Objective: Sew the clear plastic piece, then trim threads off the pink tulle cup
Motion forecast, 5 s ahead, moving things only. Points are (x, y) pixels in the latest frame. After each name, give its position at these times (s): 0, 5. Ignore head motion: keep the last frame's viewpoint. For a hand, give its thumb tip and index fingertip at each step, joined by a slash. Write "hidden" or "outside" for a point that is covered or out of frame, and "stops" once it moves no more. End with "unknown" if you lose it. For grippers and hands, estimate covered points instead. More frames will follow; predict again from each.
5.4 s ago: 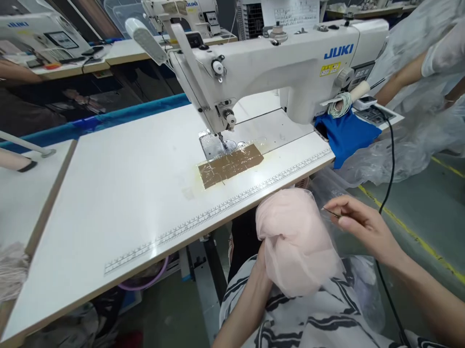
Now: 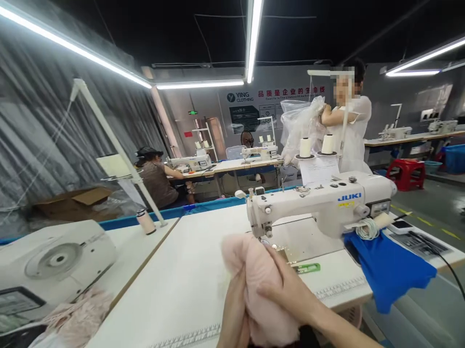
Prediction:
pink tulle cup: (260, 286) (229, 314)
left hand: (247, 266)/(253, 260) (223, 334)/(217, 347)
right hand: (256, 293)/(257, 252) outside

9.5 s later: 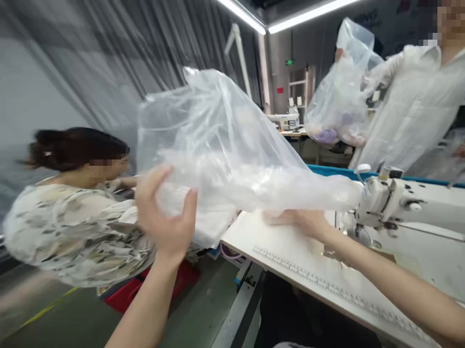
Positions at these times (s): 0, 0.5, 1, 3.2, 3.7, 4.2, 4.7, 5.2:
pink tulle cup: hidden hidden (269, 231) hidden (325, 139) stops
large clear plastic bag: (225, 150) (233, 223) (273, 306) hidden (333, 102) stops
left hand: (205, 192)/(172, 164) (241, 185)/(244, 185) outside unknown

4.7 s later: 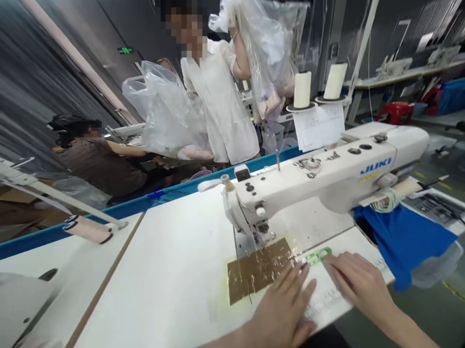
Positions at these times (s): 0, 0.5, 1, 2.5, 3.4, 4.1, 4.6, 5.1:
green thread snips: (314, 257) (314, 257) (314, 257) (314, 257) (314, 257) (314, 257) (315, 255) (363, 245)
left hand: (310, 313)/(314, 274) (329, 338)/(328, 309) (317, 334)/(328, 313) (317, 155)/(315, 154) (324, 112)/(317, 127) (348, 245)/(351, 262) (297, 237)/(302, 251) (283, 233)/(293, 247)
right hand: (335, 269)/(326, 264) (323, 266)/(324, 271) (324, 274)/(324, 262) (320, 275)/(318, 263) (329, 259)/(326, 267) (346, 246)/(346, 236) (313, 260)/(314, 250) (355, 216)/(335, 245)

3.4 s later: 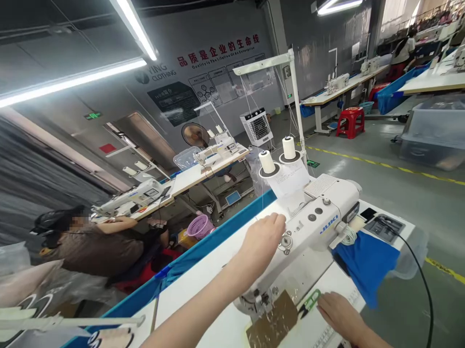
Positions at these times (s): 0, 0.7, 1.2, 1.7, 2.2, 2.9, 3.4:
green thread snips: (310, 303) (310, 303) (312, 299) (326, 308) (328, 322) (310, 321) (310, 311)
left hand: (281, 230)/(281, 233) (303, 340)/(310, 343) (281, 341)/(287, 340) (274, 337)/(283, 336) (270, 333)/(280, 333) (268, 342)/(280, 338) outside
right hand: (320, 303)/(321, 309) (330, 286)/(330, 275) (310, 307)/(310, 295) (315, 295)/(312, 310) (315, 305)/(309, 308) (295, 306)/(293, 307) (305, 319)/(309, 309)

